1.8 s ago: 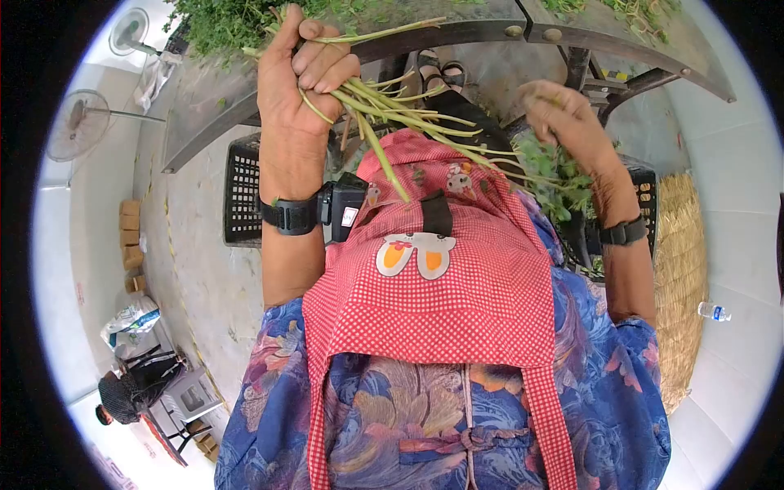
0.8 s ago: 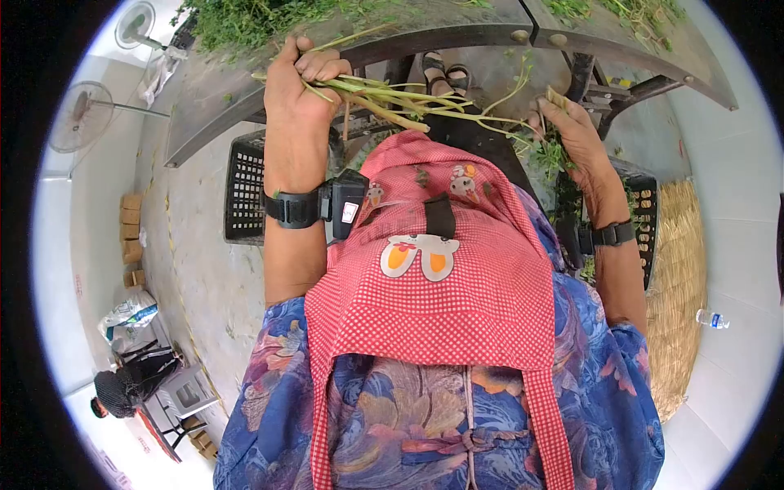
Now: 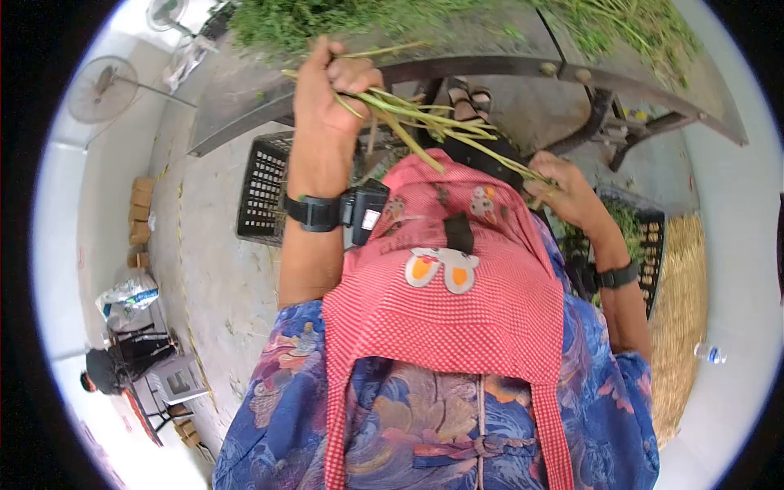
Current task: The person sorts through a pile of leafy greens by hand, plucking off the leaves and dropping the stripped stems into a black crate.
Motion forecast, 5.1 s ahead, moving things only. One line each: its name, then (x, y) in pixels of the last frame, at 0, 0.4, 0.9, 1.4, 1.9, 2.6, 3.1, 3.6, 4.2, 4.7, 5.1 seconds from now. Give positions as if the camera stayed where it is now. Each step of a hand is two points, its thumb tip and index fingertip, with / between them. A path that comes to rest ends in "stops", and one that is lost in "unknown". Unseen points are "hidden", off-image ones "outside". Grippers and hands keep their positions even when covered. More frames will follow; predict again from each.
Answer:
bundle of thick bare green stems: (385, 108) (374, 98) (383, 100) (433, 113) (448, 118) (446, 131) (446, 125) (462, 134) (448, 124) (433, 124) (415, 105)
handful of plucked leafy sprigs: (543, 191) (547, 189) (541, 178) (630, 187) (516, 185) (501, 181) (518, 177) (509, 173) (515, 185) (556, 185) hidden
left hand: (321, 37)/(334, 50) (306, 26)/(320, 44) (298, 26)/(317, 51) (346, 14)/(367, 58) (402, 30)/(411, 92) (408, 45)/(409, 112) (395, 35)/(403, 92) (424, 40)/(431, 95) (398, 38)/(419, 65) (390, 44)/(412, 61) (356, 48)/(374, 57)
right hand: (525, 188)/(529, 184) (539, 174)/(529, 182) (534, 173)/(542, 174) (643, 136)/(626, 133) (479, 127)/(470, 136) (478, 111)/(469, 118) (504, 112)/(495, 121) (504, 107)/(499, 124) (493, 133)/(489, 146) (564, 129)/(557, 136) (642, 210)/(653, 202)

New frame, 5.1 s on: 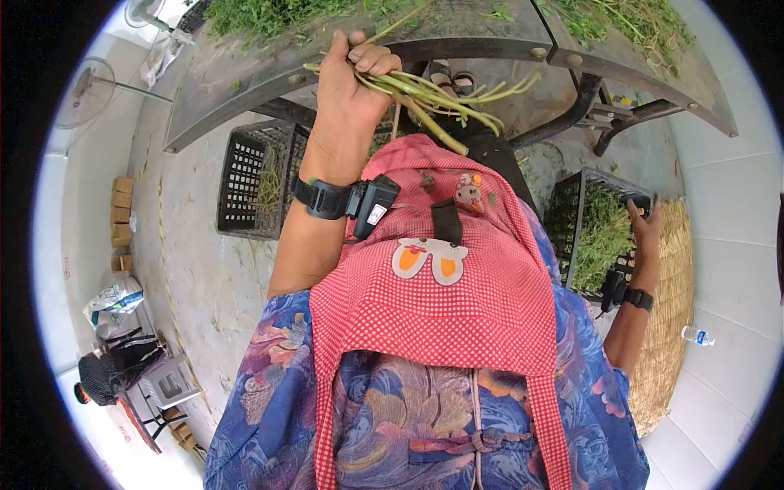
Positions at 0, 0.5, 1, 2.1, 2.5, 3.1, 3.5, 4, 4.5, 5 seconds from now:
bundle of thick bare green stems: (399, 88) (413, 88) (416, 100) (447, 122) (451, 131) (276, 228) (239, 200) (256, 197) hidden hidden
left hand: (337, 30)/(356, 39) (339, 38)/(364, 40) (354, 29)/(373, 45) (466, 53)/(480, 67) (467, 61)/(483, 80) (280, 203)/(286, 219) (242, 194)/(232, 195) (312, 246)/(307, 249) (334, 245)/(339, 244) (352, 215)/(355, 215)
right hand: (631, 196)/(641, 188) (494, 116)/(479, 115) (556, 138)/(552, 152) (567, 102)/(564, 82) (537, 79)/(524, 87) (523, 144)/(522, 161) (513, 145)/(514, 161) (522, 150)/(521, 161) (560, 162)/(552, 164) (511, 166)/(510, 165)

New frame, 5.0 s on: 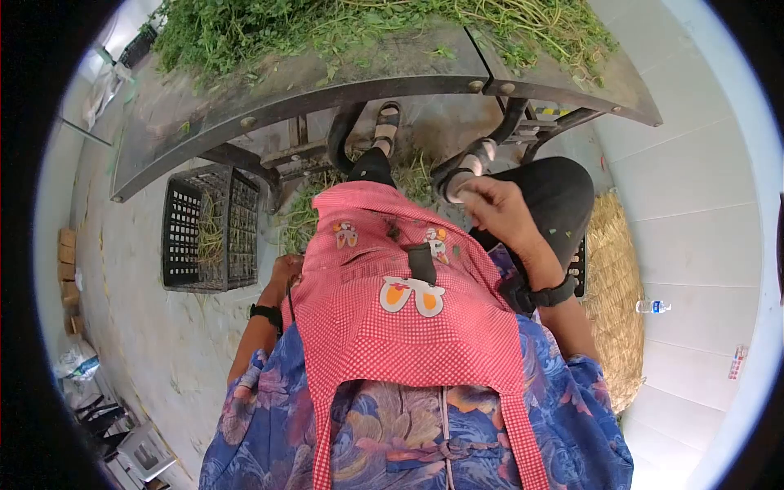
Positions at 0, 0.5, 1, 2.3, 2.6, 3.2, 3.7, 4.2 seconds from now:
left hand: (301, 259)/(304, 259) (298, 218)/(303, 219) (412, 90)/(408, 97) unknown
right hand: (464, 197)/(462, 196) (466, 188)/(465, 191) (435, 156)/(430, 152) (475, 104)/(470, 100) (486, 89)/(484, 97) (537, 31)/(535, 25) outside (571, 1)/outside

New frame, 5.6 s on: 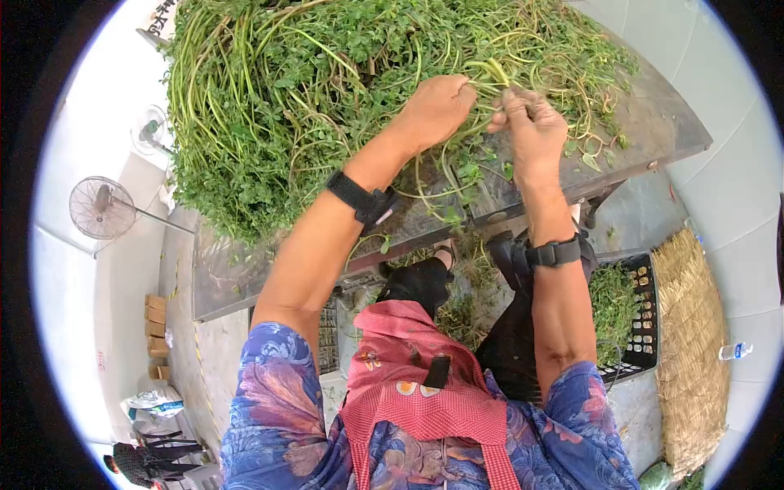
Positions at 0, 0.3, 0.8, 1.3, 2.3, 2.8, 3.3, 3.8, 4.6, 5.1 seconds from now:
small bunch of long leafy stalks: (468, 104) (422, 106) (466, 112) (455, 113) (429, 103) (357, 72) (408, 89) (405, 108) (373, 99) (351, 94)
torn-off stalk root ends: (502, 81) (491, 71) (518, 75) (516, 79) (491, 81) (437, 265) hidden hidden hidden hidden
left hand: (477, 93)/(466, 105) (431, 70)/(427, 83) (483, 115)/(476, 119) (463, 107)/(459, 115) (432, 79)/(424, 90) (324, 12)/(341, 16) (369, 26)/(384, 26) (383, 44)/(416, 48) unknown
right hand: (507, 93)/(501, 88) (505, 88)/(502, 78) (525, 88)/(520, 82) (522, 88)/(517, 81) (495, 91)/(493, 78) (465, 265)/(448, 240) (488, 58)/(478, 58) (443, 105)/(439, 97) unknown

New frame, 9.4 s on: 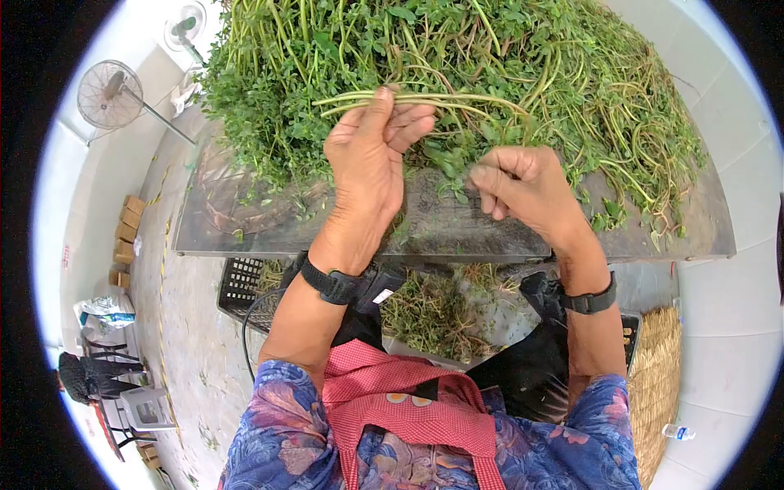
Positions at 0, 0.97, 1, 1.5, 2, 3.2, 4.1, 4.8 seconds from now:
small bunch of long leafy stalks: (426, 99) (430, 99) (428, 98) (436, 93) (426, 93) (449, 118) (449, 123) (428, 112)
small tuft of leafy tips: hidden hidden hidden hidden (523, 131) (527, 144) hidden (524, 159)
left hand: (386, 94)/(402, 94) (374, 92)/(392, 87) (373, 91)/(391, 86) (375, 90)/(396, 89) (363, 87)/(388, 87) (401, 102)/(422, 108) (419, 105)/(434, 111) (385, 100)/(401, 104)
right hand: (479, 167)/(480, 184) (579, 103)/(567, 109) (580, 105)/(567, 110) (477, 141)/(472, 130) (544, 114)/(533, 122) (548, 108)/(517, 95) (505, 129)/(496, 124) (487, 156)/(498, 133)

